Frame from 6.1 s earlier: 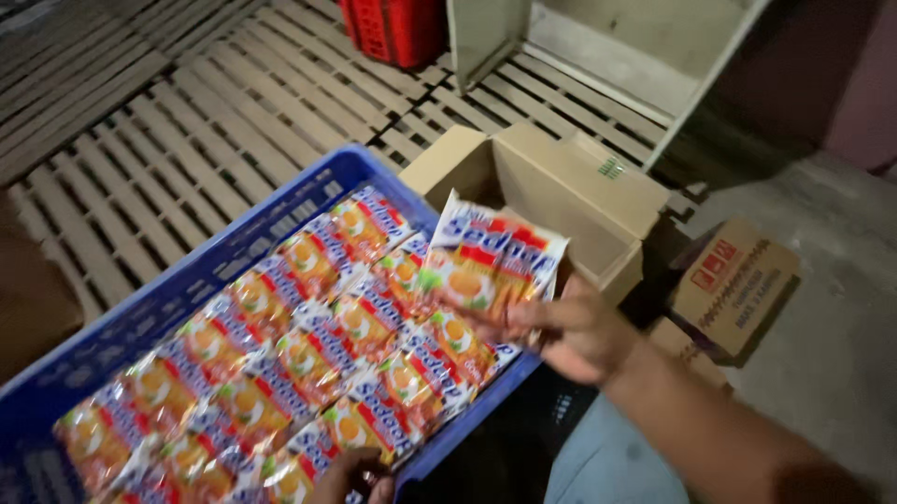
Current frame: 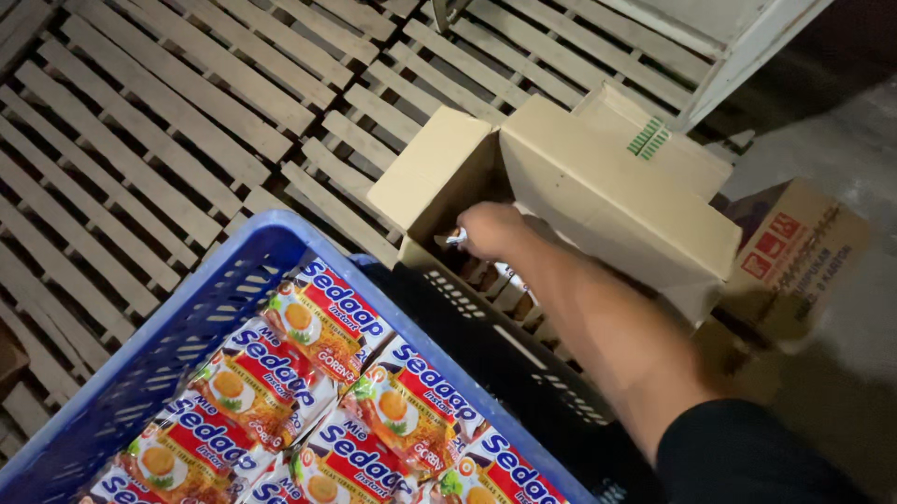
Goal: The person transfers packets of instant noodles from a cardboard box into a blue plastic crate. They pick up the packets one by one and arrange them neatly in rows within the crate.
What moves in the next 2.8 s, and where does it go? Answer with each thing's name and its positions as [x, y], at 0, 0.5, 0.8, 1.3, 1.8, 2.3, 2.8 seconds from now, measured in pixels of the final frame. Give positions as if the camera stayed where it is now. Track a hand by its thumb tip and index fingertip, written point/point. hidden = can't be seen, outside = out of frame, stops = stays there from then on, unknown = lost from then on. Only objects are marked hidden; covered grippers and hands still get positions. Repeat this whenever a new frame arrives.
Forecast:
Mie Sedaap noodle packet: [469, 241] [527, 224] [531, 421] outside outside outside [301, 342]
right hand: [462, 251]/[464, 241] [549, 231]/[571, 180] outside/[585, 360] outside outside [538, 499]/[538, 412] [540, 484]/[534, 406]

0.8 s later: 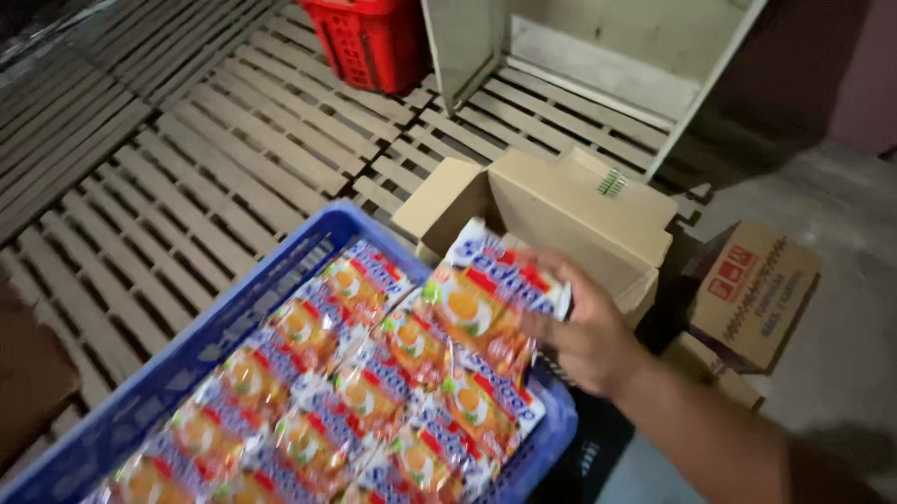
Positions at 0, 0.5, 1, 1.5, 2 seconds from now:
blue plastic crate: hidden outside outside outside [284, 463]
Mie Sedaap noodle packet: [491, 294] outside outside [311, 432] [350, 287]
right hand: [518, 335]/[524, 267] outside/[457, 484] [492, 438]/[491, 387] [506, 375]/[508, 328] [510, 374]/[507, 331]

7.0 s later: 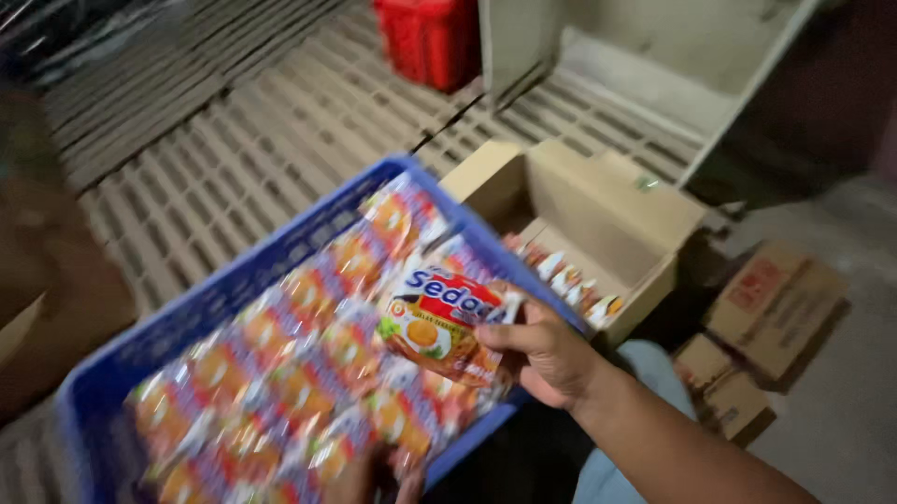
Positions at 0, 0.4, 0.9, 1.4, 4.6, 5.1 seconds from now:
blue plastic crate: [308, 350] [316, 405] [316, 405] [322, 359] hidden hidden
Mie Sedaap noodle packet: [446, 319] [385, 438] [348, 424] [334, 281] [361, 258] [361, 258]
Mie Sedaap noodle packet: hidden hidden hidden hidden [518, 245] [535, 199]
left hand: [419, 478]/[403, 460] outside/[301, 441] [341, 474]/[287, 427] [326, 312]/[281, 278] unknown
right hand: [477, 338]/[461, 305] [419, 491]/[438, 411] [486, 329]/[492, 281] [507, 320]/[514, 255] [535, 267]/[528, 261] [553, 218]/[548, 184]

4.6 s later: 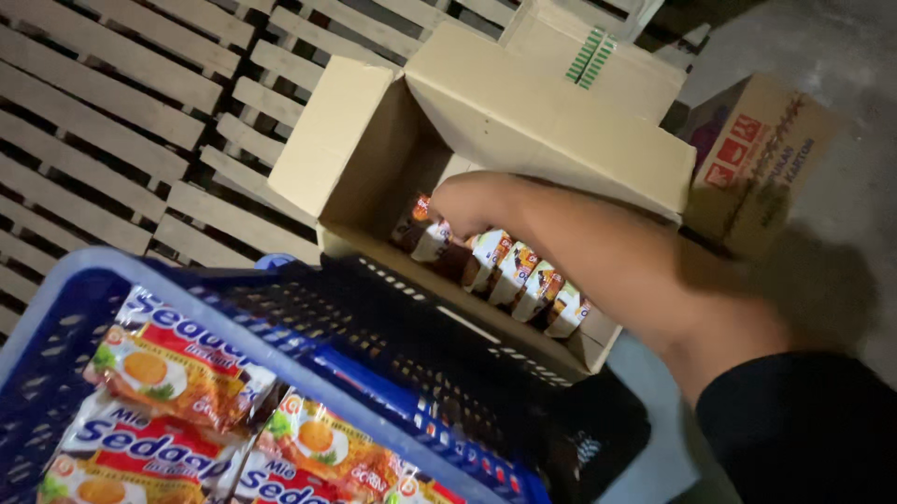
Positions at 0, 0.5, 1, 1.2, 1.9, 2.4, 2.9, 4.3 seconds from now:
Mie Sedaap noodle packet: [428, 224] [426, 221] outside outside outside outside outside outside
right hand: [460, 244]/[449, 233] [468, 245]/[442, 171] outside outside outside [485, 502]/[449, 437] [494, 498]/[455, 429] [470, 475]/[448, 426]

